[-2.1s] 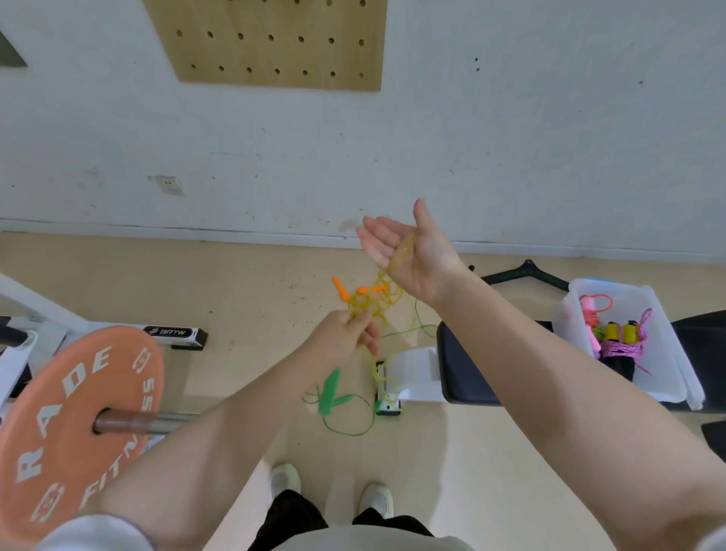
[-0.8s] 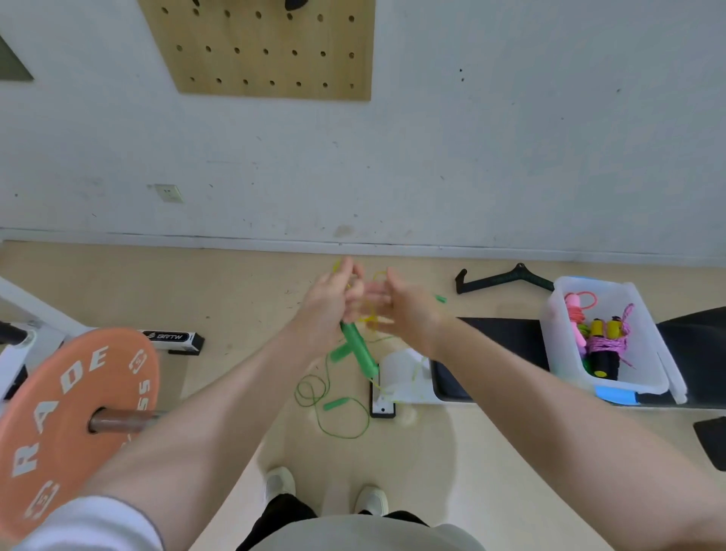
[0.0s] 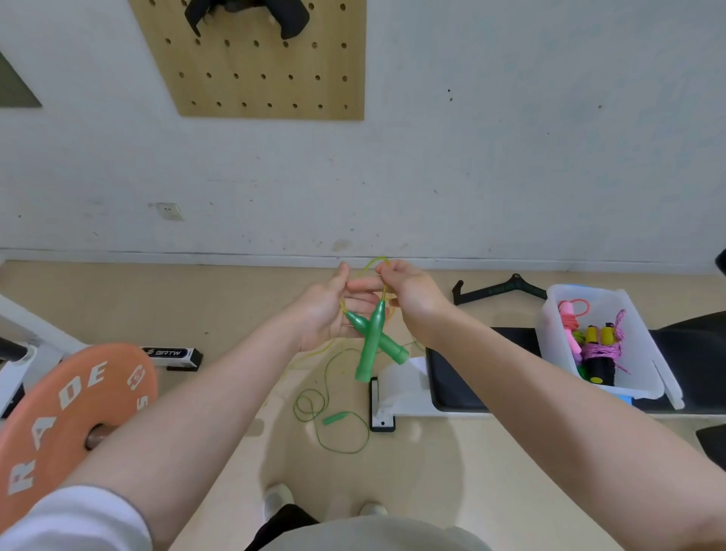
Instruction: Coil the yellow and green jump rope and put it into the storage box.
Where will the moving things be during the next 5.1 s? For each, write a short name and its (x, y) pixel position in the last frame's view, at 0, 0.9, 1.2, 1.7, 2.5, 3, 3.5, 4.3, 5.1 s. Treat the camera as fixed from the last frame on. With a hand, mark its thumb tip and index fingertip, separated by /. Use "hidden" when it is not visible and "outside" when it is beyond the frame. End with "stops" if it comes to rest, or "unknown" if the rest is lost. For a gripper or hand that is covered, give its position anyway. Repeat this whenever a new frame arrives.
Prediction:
yellow jump rope with green handles: (372, 334) (345, 330) (359, 314) (373, 291) (375, 316) (385, 315) (362, 267) (324, 280) (248, 305)
left hand: (348, 262)/(382, 300) (335, 288)/(358, 284) (333, 272)/(358, 249) (396, 304)/(382, 300) (388, 344)/(384, 321) (386, 335)/(370, 321) (372, 283)/(359, 269) (319, 302)/(314, 282) (247, 324)/(255, 295)
right hand: (378, 266)/(373, 273) (359, 290)/(368, 304) (327, 326)/(334, 314) (350, 314)/(378, 300) (377, 320)/(368, 290) (376, 317)/(383, 307) (390, 279)/(388, 300) (313, 250)/(323, 251) (235, 298)/(247, 305)

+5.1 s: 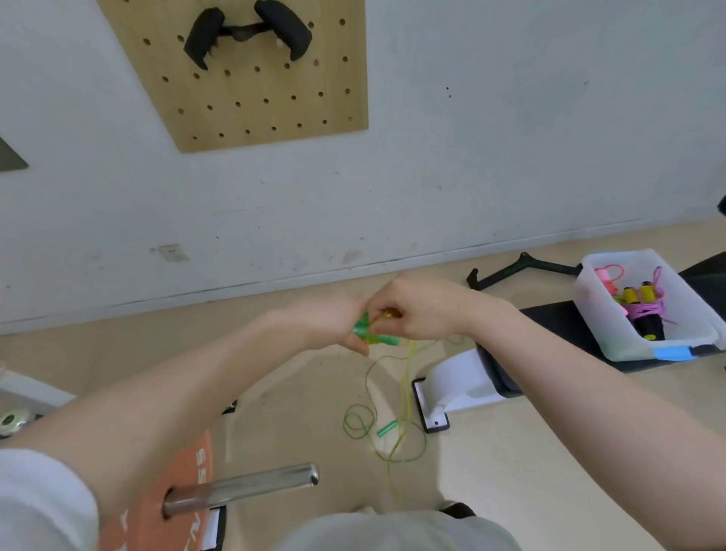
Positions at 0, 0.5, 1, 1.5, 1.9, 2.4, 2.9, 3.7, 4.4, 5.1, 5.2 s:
yellow jump rope with green handles: (374, 331) (404, 289) (440, 286) (547, 291) (474, 273) (548, 281) (525, 257) (562, 261) (535, 309) (509, 257) (520, 254)
left hand: (373, 350)/(367, 319) (413, 318)/(395, 257) (439, 308)/(417, 253) (545, 317)/(540, 205) (487, 298)/(440, 229) (545, 314)/(537, 213) (559, 273)/(543, 235) (563, 282)/(552, 210) (503, 313)/(500, 313) (529, 291)/(507, 265) (537, 292)/(511, 265)
right hand: (371, 326)/(384, 330) (391, 271)/(401, 276) (462, 314)/(467, 325) (515, 267)/(521, 261) (490, 307)/(492, 319) (534, 238)/(546, 246) (522, 270)/(523, 295) (547, 257)/(568, 256) (538, 276)/(530, 280) (525, 298)/(530, 303) (541, 280)/(543, 293)

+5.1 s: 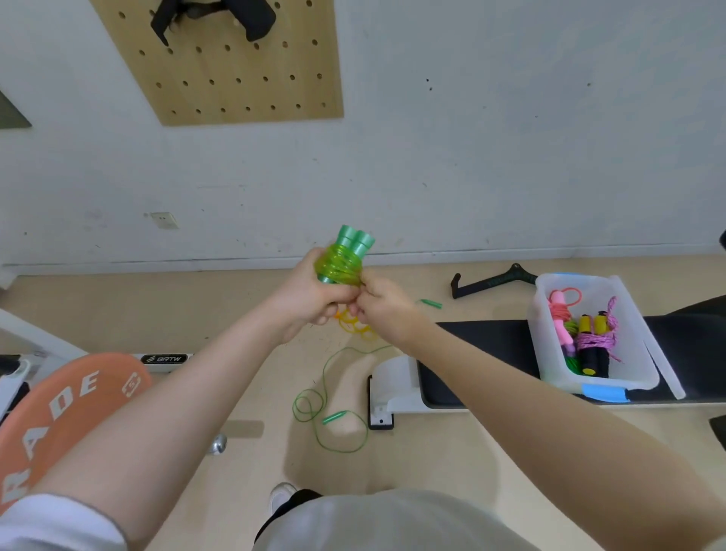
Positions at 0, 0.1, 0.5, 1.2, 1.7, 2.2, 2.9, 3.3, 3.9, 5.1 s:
yellow jump rope with green handles: (343, 259) (341, 257) (361, 269) (384, 308) (371, 356) (365, 341) (345, 309) (308, 288) (250, 255) (269, 277)
left hand: (355, 296)/(347, 267) (354, 298)/(346, 268) (360, 296)/(346, 263) (382, 344)/(385, 230) (376, 382)/(396, 266) (364, 356)/(348, 328) (340, 340)/(347, 304) (288, 285)/(287, 268) (273, 284)/(271, 254) (272, 252)/(288, 259)
right hand: (352, 304)/(354, 309) (348, 287)/(353, 300) (351, 274)/(364, 308) (380, 273)/(378, 330) (338, 319)/(361, 356) (343, 295)/(360, 302) (370, 301)/(370, 297) (255, 247)/(238, 245) (261, 268)/(263, 267) (269, 260)/(259, 253)

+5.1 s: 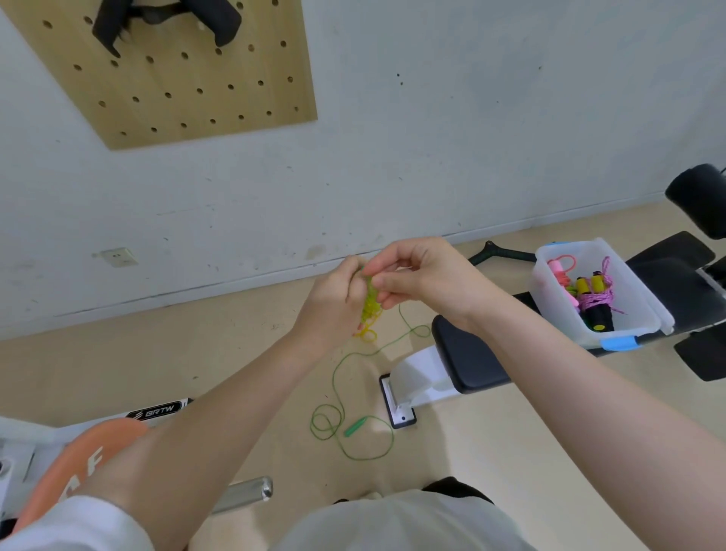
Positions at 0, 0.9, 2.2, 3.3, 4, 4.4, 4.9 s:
yellow jump rope with green handles: (370, 301) (387, 285) (378, 283) (378, 287) (429, 281) (521, 258) (585, 218)
left hand: (356, 274)/(379, 278) (388, 280)/(386, 272) (387, 276)/(387, 271) (384, 293)/(386, 283) (408, 265)/(415, 270) (483, 258)/(499, 256) (544, 222)/(564, 228)
right hand: (373, 283)/(368, 278) (415, 273)/(403, 268) (392, 284)/(389, 277) (402, 286)/(388, 280) (407, 275)/(423, 278) (500, 243)/(493, 250) (576, 276)/(566, 238)

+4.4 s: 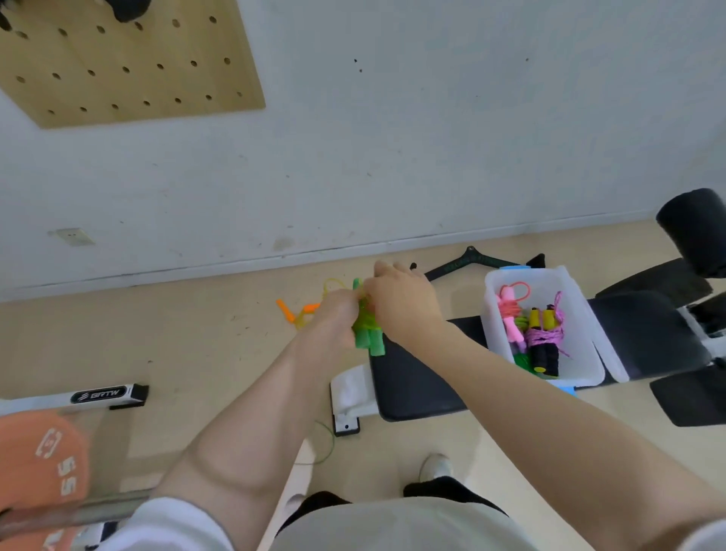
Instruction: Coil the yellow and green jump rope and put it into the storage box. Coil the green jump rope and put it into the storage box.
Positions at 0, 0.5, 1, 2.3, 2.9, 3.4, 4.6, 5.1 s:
yellow jump rope with green handles: (366, 320) (486, 266) (531, 321) (509, 337) hidden hidden hidden hidden
green jump rope: (321, 443) (321, 443) (321, 443) (321, 443) (321, 443) (296, 414) outside outside
left hand: (363, 300)/(373, 303) (456, 259)/(479, 268) (494, 285)/(494, 303) (351, 339)/(355, 339) (248, 390)/(253, 392) (303, 430)/(300, 423) (27, 347)/(53, 372) outside
right hand: (373, 290)/(370, 295) (482, 327)/(479, 280) (530, 332)/(538, 333) (390, 335)/(382, 342) (300, 393)/(301, 396) (314, 406)/(315, 408) (41, 299)/(16, 305) outside

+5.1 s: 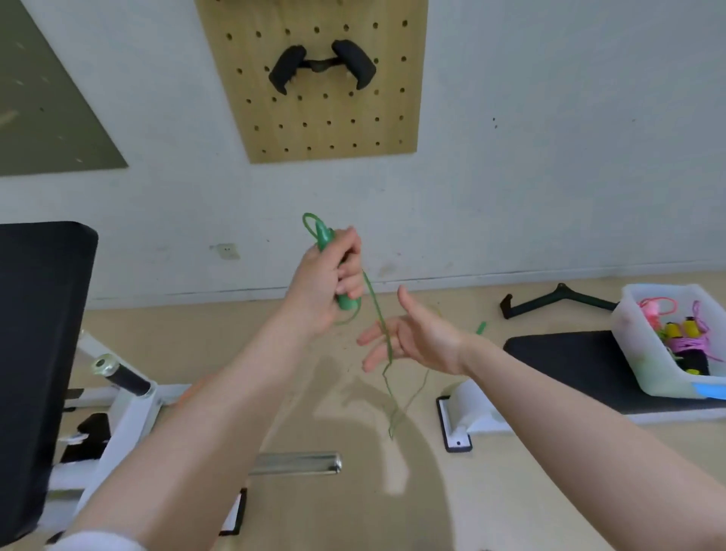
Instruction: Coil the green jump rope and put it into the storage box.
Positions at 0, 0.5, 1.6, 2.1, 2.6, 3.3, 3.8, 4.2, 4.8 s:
green jump rope: (354, 293) (387, 309) (384, 364) (366, 367) (366, 364) (335, 372) (299, 384) (334, 414) (344, 404)
left hand: (355, 231)/(353, 252) (407, 304)/(409, 291) (426, 377)/(408, 340) (362, 289)/(358, 308) (336, 308)/(365, 344) (328, 289)/(330, 302) (266, 288)/(291, 309) (334, 371)/(335, 395) (373, 370)/(360, 383)
right hand: (390, 290)/(361, 346) (412, 240)/(406, 242) (383, 282)/(368, 283) (390, 309)/(354, 335) (386, 299)/(370, 299) (324, 376)/(329, 359) (355, 382)/(347, 396) (368, 331)/(366, 335) (376, 303)/(356, 302)

